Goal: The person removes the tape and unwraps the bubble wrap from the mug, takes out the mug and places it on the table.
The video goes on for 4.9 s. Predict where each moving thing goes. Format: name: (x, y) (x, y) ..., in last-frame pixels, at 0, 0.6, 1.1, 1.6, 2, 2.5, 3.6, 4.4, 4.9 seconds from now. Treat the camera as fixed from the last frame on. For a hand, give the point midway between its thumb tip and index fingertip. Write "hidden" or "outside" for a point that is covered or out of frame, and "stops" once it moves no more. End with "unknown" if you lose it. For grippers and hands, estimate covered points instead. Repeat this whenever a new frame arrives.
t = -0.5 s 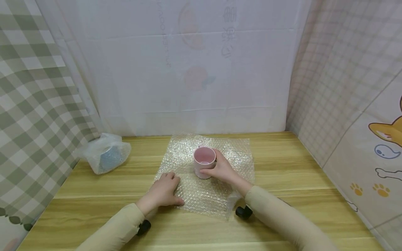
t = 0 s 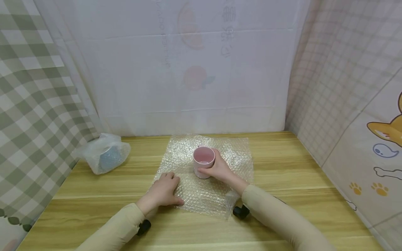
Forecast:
pink mug: (203, 162) (210, 158) (233, 151) (237, 147) (251, 140) (272, 140) (307, 149) (312, 161) (316, 172)
right hand: (207, 161) (214, 156) (237, 149) (242, 146) (257, 139) (279, 139) (312, 149) (317, 161) (322, 172)

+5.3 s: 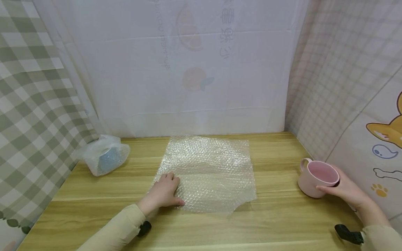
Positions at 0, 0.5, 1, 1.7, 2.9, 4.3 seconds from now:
pink mug: (318, 178) (322, 186) (323, 188) (323, 192) (323, 197) (323, 197)
right hand: (326, 178) (332, 186) (333, 189) (333, 191) (321, 164) (259, 175)

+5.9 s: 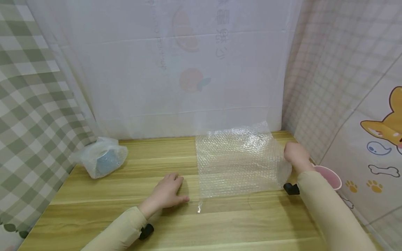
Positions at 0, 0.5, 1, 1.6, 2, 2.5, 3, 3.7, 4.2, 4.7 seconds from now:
clear bubble wrap sheet: (241, 161) (242, 161) (243, 161) (244, 161) (246, 161) (254, 158) (253, 158) (256, 154) stops
left hand: (189, 190) (189, 191) (187, 190) (183, 187) (181, 187) (181, 188) (182, 187) (180, 187) (163, 185) (155, 184)

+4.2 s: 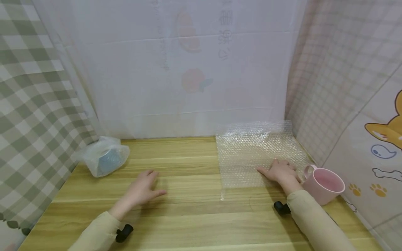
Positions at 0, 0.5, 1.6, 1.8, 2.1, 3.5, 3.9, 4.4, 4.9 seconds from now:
left hand: (165, 183) (157, 182) (117, 171) (108, 166) (101, 158) (101, 150) (108, 146) (108, 148) (108, 151)
right hand: (273, 165) (273, 166) (278, 171) (278, 172) (278, 173) (255, 159) (249, 161) (244, 162) (241, 164)

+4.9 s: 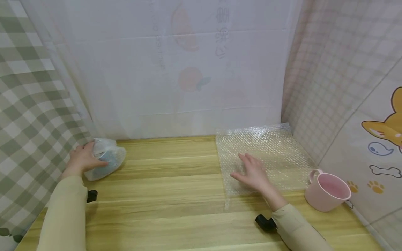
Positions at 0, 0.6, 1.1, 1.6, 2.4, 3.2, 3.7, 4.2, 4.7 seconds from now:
blue mug in bubble wrap: (104, 158) (106, 160) (127, 156) (159, 159) (197, 168) (202, 172) stops
left hand: (102, 153) (103, 155) (127, 151) (161, 155) (198, 165) (203, 169) (204, 168) (204, 169) (197, 171)
right hand: (241, 165) (235, 164) (228, 161) (219, 156) stops

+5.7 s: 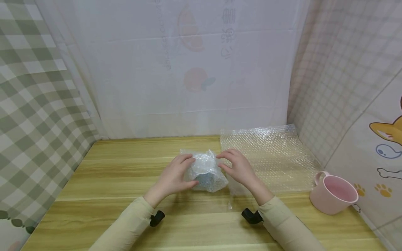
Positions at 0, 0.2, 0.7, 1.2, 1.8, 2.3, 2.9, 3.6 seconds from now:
left hand: (200, 172) (201, 172) (201, 171) (202, 171) (204, 170) (204, 170) (201, 166) (184, 158)
right hand: (221, 163) (220, 163) (220, 162) (219, 163) (219, 162) (218, 157) (221, 150) (228, 155)

